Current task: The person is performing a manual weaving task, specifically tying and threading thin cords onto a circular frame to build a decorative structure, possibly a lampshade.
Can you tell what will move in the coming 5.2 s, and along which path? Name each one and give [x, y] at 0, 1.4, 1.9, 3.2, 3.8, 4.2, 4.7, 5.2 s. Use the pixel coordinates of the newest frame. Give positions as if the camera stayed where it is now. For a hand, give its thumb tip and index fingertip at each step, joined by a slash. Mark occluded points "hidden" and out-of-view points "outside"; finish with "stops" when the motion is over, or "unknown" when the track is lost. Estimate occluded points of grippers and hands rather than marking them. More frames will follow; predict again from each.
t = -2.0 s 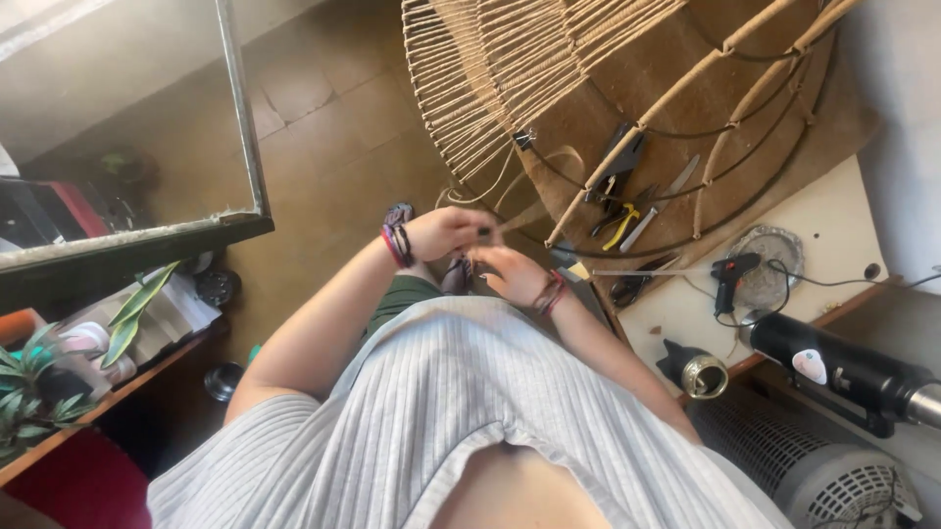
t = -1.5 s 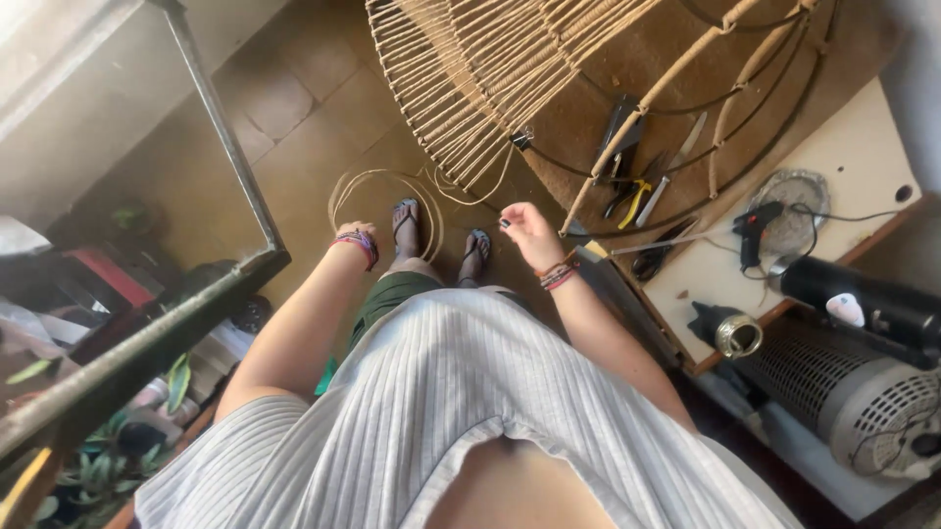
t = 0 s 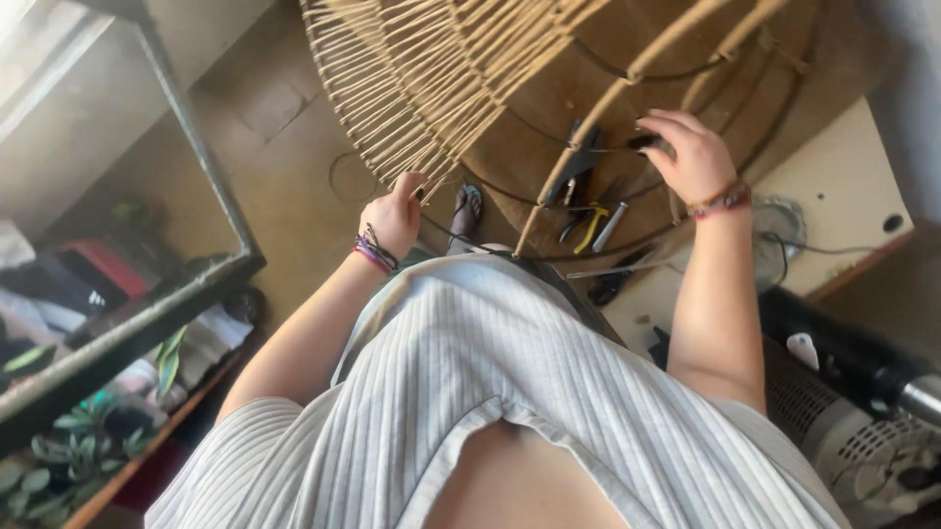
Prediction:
long thin tan weaving cord: [400, 191] [506, 185] [506, 173] [494, 217] [483, 239] [466, 229] [456, 230] [449, 232]
left hand: [416, 201]/[425, 184] [514, 111]/[509, 115] [499, 121]/[494, 127] [429, 226]/[426, 200] [435, 235]/[432, 210] [440, 222]/[437, 224] [441, 229]/[423, 207] [439, 227]/[431, 205]
right hand: [645, 147]/[642, 118] [557, 87]/[547, 92] [557, 128]/[536, 126] [466, 226]/[474, 224] [451, 259]/[441, 243] [445, 260]/[432, 250] [482, 218]/[476, 200] [488, 222]/[468, 202]

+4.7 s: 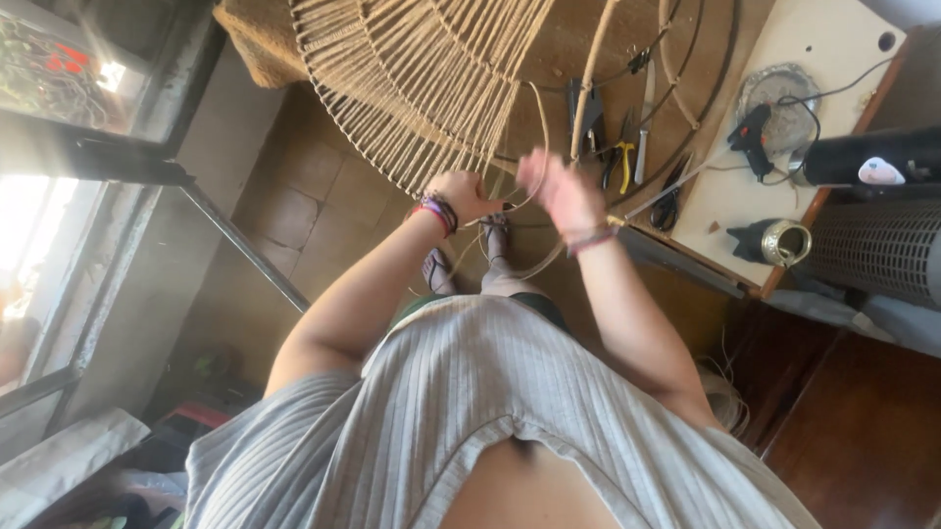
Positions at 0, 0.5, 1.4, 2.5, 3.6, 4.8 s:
long thin tan weaving cord: [522, 200] [516, 206] [531, 217] [530, 191] [562, 106] [516, 170]
left hand: [508, 206]/[482, 202] [503, 212]/[486, 200] [492, 214]/[489, 201] [542, 130]/[528, 109] [562, 80]/[557, 90] [524, 118]/[529, 141]
right hand: [544, 170]/[529, 164] [551, 171]/[525, 165] [533, 198]/[513, 199] [525, 79]/[529, 83] outside/[559, 16] [533, 202]/[529, 211]

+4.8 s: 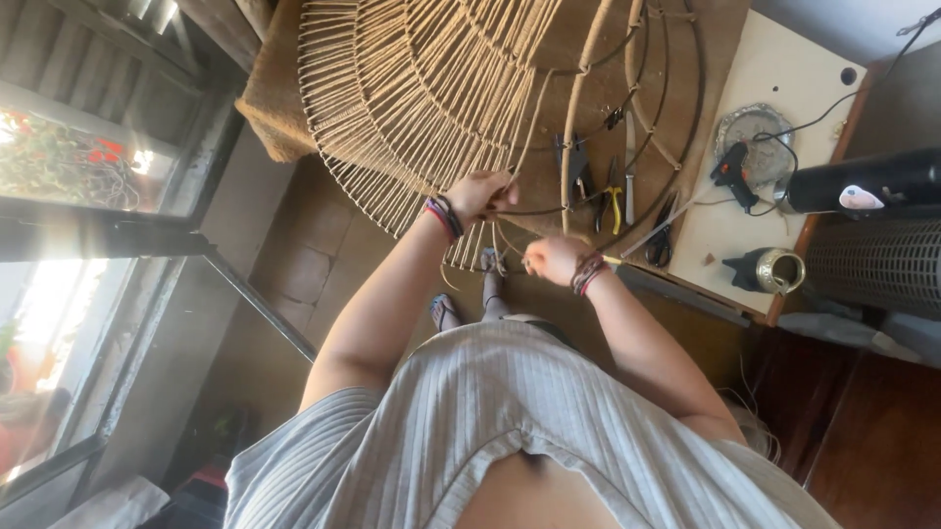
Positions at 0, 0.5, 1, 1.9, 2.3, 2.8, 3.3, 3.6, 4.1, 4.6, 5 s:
long thin tan weaving cord: [512, 223] [518, 229] [512, 220] [500, 219] [520, 225] [552, 200] [565, 188] [546, 129] [555, 104] [573, 124] [547, 193]
left hand: [515, 179]/[522, 198] [500, 188]/[528, 192] [500, 197]/[505, 195] [493, 201]/[497, 199] [492, 203]/[488, 144] [524, 164]/[515, 120] [562, 129]/[564, 116] [558, 19]/[543, 30] outside [550, 145]/[545, 160] [538, 141]/[536, 137]
right hand: [530, 251]/[528, 260] [527, 253]/[522, 262] [524, 243]/[519, 243] [534, 245]/[527, 246] [556, 189]/[535, 177] [570, 89]/[547, 71] [546, 58]/[542, 40] [576, 18]/[563, 14] [584, 0]/outside outside [551, 223]/[552, 233]

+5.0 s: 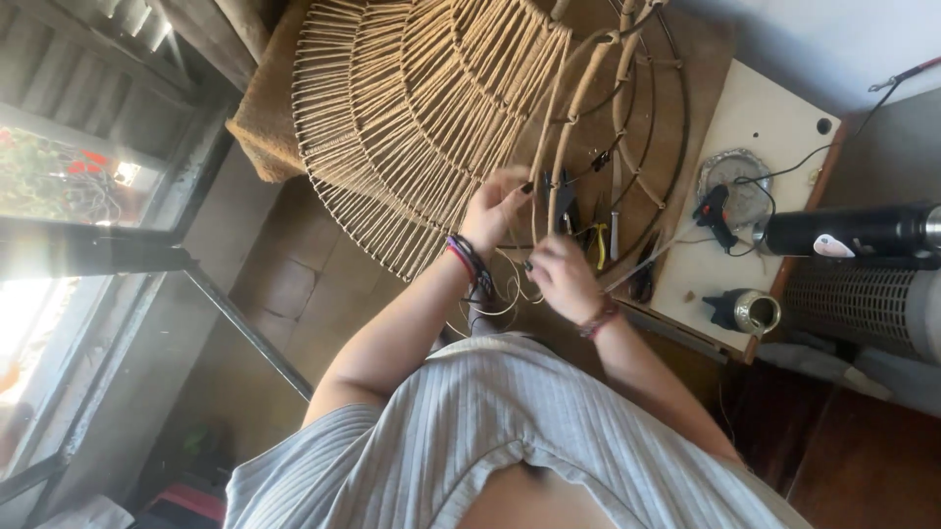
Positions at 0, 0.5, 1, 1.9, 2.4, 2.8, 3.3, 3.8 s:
long thin tan weaving cord: [532, 235] [519, 253] [514, 268] [520, 237] [516, 186] [531, 204] [519, 216] [510, 254]
left hand: [525, 186]/[524, 181] [522, 206]/[524, 205] [522, 211]/[533, 226] [512, 209]/[513, 222] [524, 224]/[507, 211] [497, 192]/[514, 199] [512, 218]/[506, 152] [547, 131]/[547, 72]
right hand: [536, 262]/[536, 272] [537, 267]/[527, 273] [532, 281]/[526, 287] [536, 265]/[529, 276] [570, 230]/[542, 186] [614, 85]/[582, 64] [575, 235]/[556, 229] [571, 14]/[563, 14]

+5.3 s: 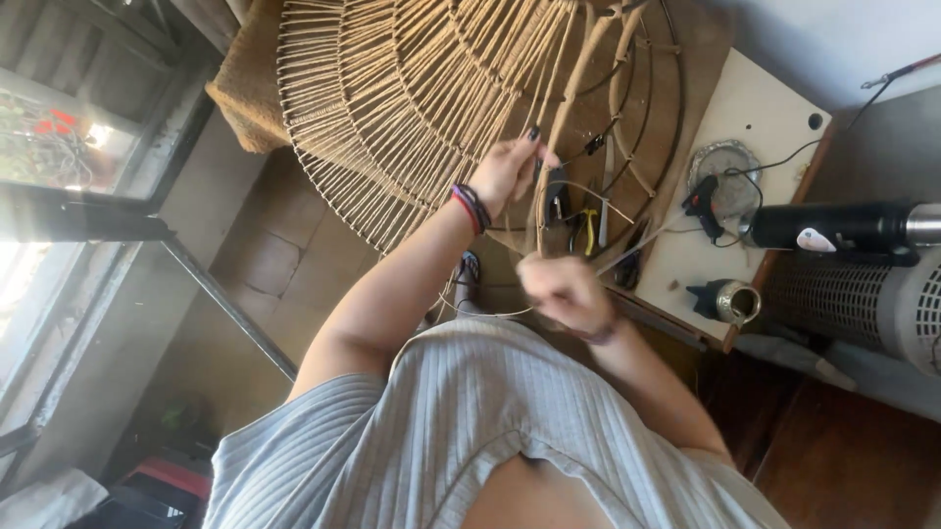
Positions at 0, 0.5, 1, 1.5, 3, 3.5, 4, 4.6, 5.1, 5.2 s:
long thin tan weaving cord: [534, 220] [513, 240] [540, 164] [518, 219] [525, 189] [541, 203] [555, 215] [510, 219] [527, 209] [529, 208]
left hand: [530, 128]/[547, 160] [524, 187]/[502, 188] [519, 194]/[497, 192] [512, 163]/[500, 200] [526, 175]/[515, 186] [530, 174]/[508, 197] [533, 187]/[515, 197] [524, 121]/[526, 153] [523, 99]/[528, 136] [526, 99]/[530, 136]
right hand: [535, 299]/[541, 306] [581, 165]/[549, 167] [586, 184]/[554, 179] [604, 108]/[588, 109] [544, 204]/[538, 205] [533, 234]/[528, 243] [570, 202]/[548, 182] [549, 211]/[540, 202] [528, 90]/[535, 98] [527, 90]/[537, 97]

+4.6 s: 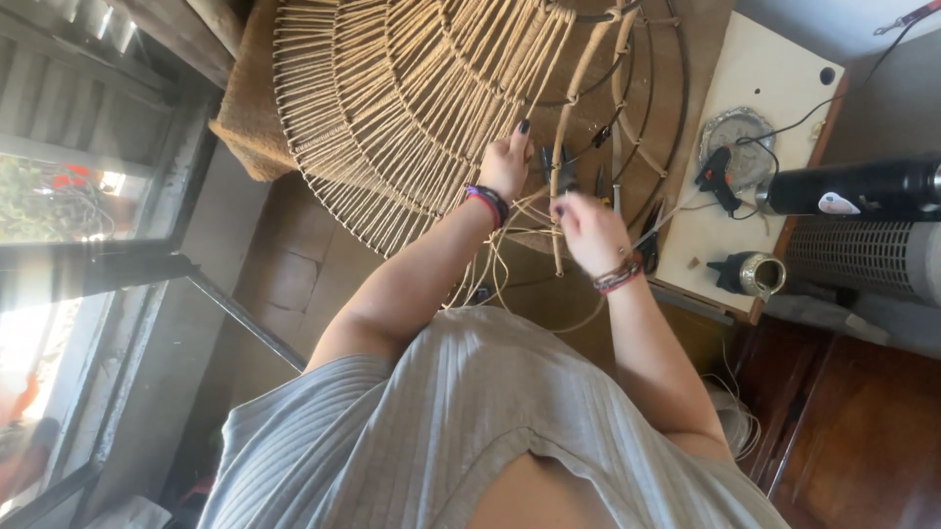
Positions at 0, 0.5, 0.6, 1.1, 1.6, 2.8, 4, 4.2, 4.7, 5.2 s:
long thin tan weaving cord: [522, 228] [539, 217] [540, 215] [541, 200] [527, 217] [522, 234] [541, 229] [537, 231] [537, 197] [573, 174]
left hand: [525, 128]/[531, 159] [523, 108]/[532, 144] [526, 107]/[533, 143] [549, 134]/[545, 164] [502, 168]/[505, 149] [508, 187]/[524, 204] [513, 217]/[493, 211] [513, 202]/[515, 228] [517, 197]/[509, 222] [510, 191]/[512, 220]
right hand: [561, 217]/[551, 209] [527, 100]/[534, 106] [526, 99]/[537, 104] [565, 87]/[568, 59] [536, 238]/[529, 231] [523, 283]/[524, 284] [615, 161]/[585, 165] [544, 264]/[538, 267] [543, 156]/[543, 156] [677, 85]/[645, 88]

